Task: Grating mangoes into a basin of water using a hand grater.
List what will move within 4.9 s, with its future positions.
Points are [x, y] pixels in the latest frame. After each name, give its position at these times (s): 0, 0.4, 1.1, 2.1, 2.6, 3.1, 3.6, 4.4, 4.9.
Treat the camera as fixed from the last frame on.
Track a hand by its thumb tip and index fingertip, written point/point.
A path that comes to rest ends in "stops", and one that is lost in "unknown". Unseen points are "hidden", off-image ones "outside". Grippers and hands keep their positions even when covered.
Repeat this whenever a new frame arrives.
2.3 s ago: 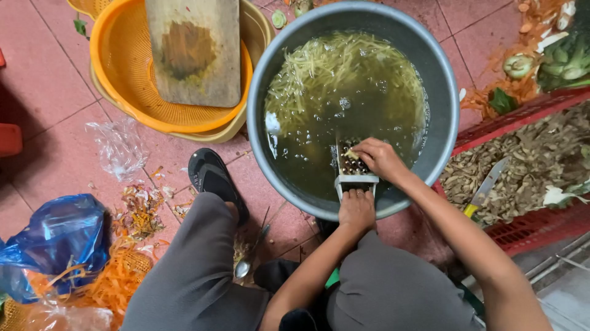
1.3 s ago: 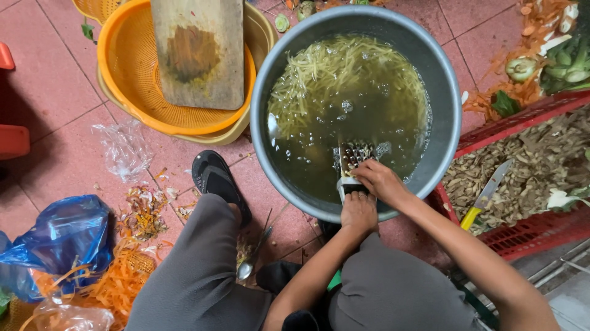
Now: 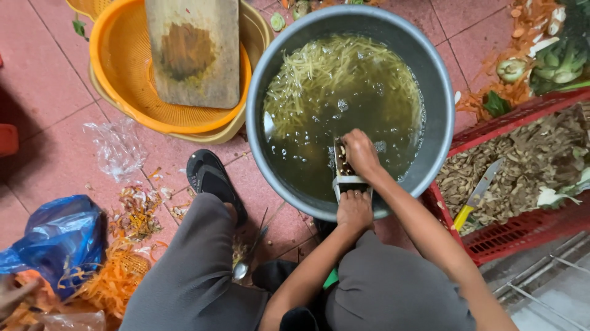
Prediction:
peeled yellow mango: hidden hidden hidden [363, 152] [371, 177] [360, 116] hidden hidden [366, 157]
left hand: [370, 219]/[362, 199] [372, 222]/[363, 200] [369, 211]/[364, 197] [371, 224]/[362, 199] [371, 226]/[362, 200] [365, 203]/[360, 199] stops
right hand: [348, 143]/[345, 141] [351, 152]/[344, 151] [324, 142]/[320, 138] [380, 126]/[349, 129] [364, 184]/[373, 166] [353, 123]/[361, 108] [343, 122]/[350, 107] [353, 110]/[362, 93] [361, 158]/[370, 148]

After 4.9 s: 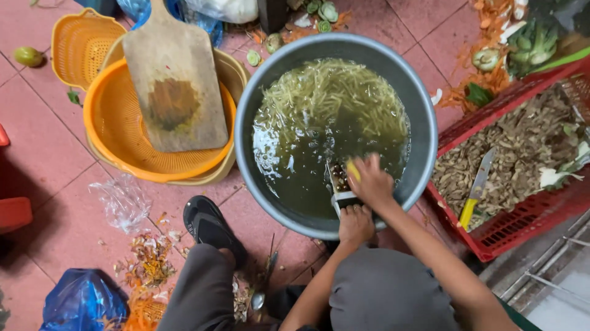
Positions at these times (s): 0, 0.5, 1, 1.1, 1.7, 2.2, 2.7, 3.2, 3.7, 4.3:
peeled yellow mango: [353, 170] [343, 152] [341, 157] [340, 159] [338, 165] [344, 146] [329, 162] [342, 142] [343, 157] [355, 184]
right hand: [349, 172]/[355, 161] [339, 154]/[343, 140] [334, 137]/[338, 124] [334, 127]/[338, 109] [334, 166]/[339, 157] [340, 147]/[347, 133] [325, 162]/[332, 153] [337, 141]/[344, 128] [339, 154]/[344, 144] [350, 188]/[354, 176]

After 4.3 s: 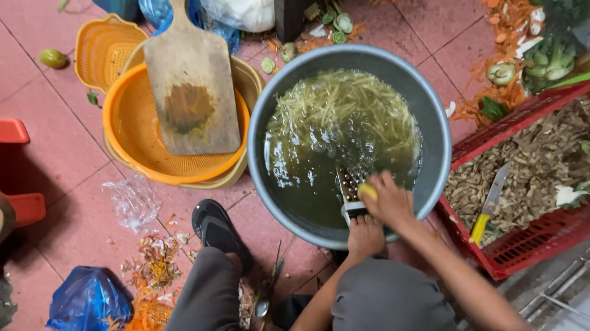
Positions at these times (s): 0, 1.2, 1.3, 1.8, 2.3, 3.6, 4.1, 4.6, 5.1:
metal box grater: [353, 192] [347, 200] [351, 197] [351, 189] [354, 186] [351, 195] [355, 199] [352, 205] [358, 194]
peeled yellow mango: [368, 191] [343, 168] [345, 170] [356, 180] hidden [362, 191] [347, 170] stops
right hand: [363, 195]/[368, 183] [339, 166]/[343, 160] [336, 154]/[341, 144] [351, 174]/[359, 163] [341, 136]/[344, 122] [356, 191]/[361, 177] [340, 170]/[349, 158] [287, 138]/[276, 126] [322, 149]/[312, 142]

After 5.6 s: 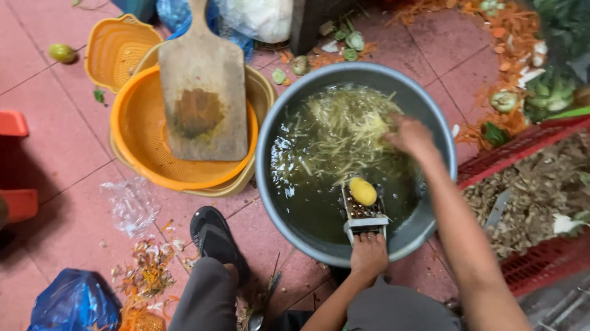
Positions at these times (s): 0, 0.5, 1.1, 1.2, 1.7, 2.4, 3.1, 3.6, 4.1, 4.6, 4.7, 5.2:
metal box grater: [364, 212] [362, 211] [363, 210] [363, 211] [363, 210] [366, 202] [355, 212] [361, 205] [356, 204] [359, 201] stops
handful of shredded mango: [371, 129] [371, 134] [334, 132] [329, 143] [327, 142] [319, 142] [328, 142] [334, 141] [329, 147] [338, 149] [340, 146] [344, 139]
left hand: [380, 245]/[375, 242] [377, 246]/[373, 243] [377, 244]/[373, 241] [378, 245]/[374, 242] [379, 245]/[374, 240] [381, 235]/[377, 233] [380, 243]/[376, 230] [381, 246]/[373, 232] [380, 243]/[371, 227] stops
right hand: [379, 139]/[386, 111] [391, 124]/[372, 121] [329, 137]/[327, 137] [341, 122]/[323, 132] [343, 114]/[351, 100] [313, 123]/[332, 106] [317, 139]/[306, 120] [336, 139]/[333, 140] [377, 127]/[366, 122] [396, 124]/[340, 111] [400, 119]/[347, 104] [414, 115]/[351, 97]

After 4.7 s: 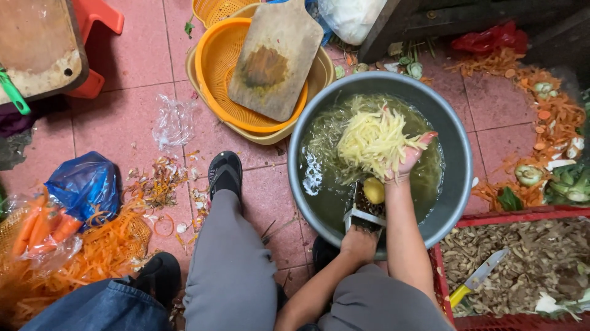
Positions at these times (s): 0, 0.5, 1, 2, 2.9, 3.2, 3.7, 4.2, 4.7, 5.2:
peeled yellow mango: [373, 190] [373, 190] [373, 190] [373, 192] [400, 151] [382, 219] [381, 219] [381, 219] [378, 221] [375, 223]
handful of shredded mango: [375, 142] [382, 137] [358, 137] [358, 137] hidden hidden hidden hidden hidden hidden
left hand: [372, 248]/[368, 237] [371, 249]/[369, 238] [372, 243]/[369, 238] [371, 251]/[368, 246] [377, 246]/[374, 242] [373, 270]/[372, 250] [374, 250]/[370, 247] [377, 272]/[373, 252] [373, 252]/[369, 250] [376, 268]/[377, 254]
right hand: [438, 133]/[395, 108] [451, 132]/[401, 103] [384, 117]/[393, 103] [376, 191]/[384, 190] [397, 151]/[406, 147] [378, 221]/[385, 219] [379, 171]/[386, 163] [377, 225]/[386, 215] [376, 171]/[386, 164] [370, 225]/[383, 215]

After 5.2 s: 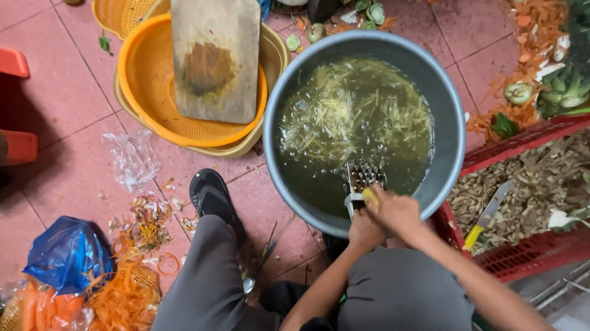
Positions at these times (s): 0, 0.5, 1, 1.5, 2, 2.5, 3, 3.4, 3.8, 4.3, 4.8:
peeled yellow mango: [370, 196] [373, 192] [376, 188] [376, 190] [377, 192] [388, 168] [402, 140] [388, 181] [381, 195] [370, 161] [380, 187]
left hand: [381, 232]/[378, 217] [380, 222]/[375, 220] [388, 233]/[383, 212] [383, 218]/[379, 217] [387, 237]/[380, 220] [382, 223]/[378, 220] [382, 233]/[377, 221] [387, 242]/[379, 220] [383, 226]/[377, 214] stops
right hand: [365, 196]/[376, 181] [363, 133]/[368, 127] [373, 193]/[378, 176] [369, 130]/[371, 122] [375, 196]/[380, 181] [363, 139]/[367, 133] [412, 130]/[389, 138] [387, 187]/[392, 170] [384, 208]/[385, 187] [375, 172]/[375, 153] [391, 193]/[381, 179]

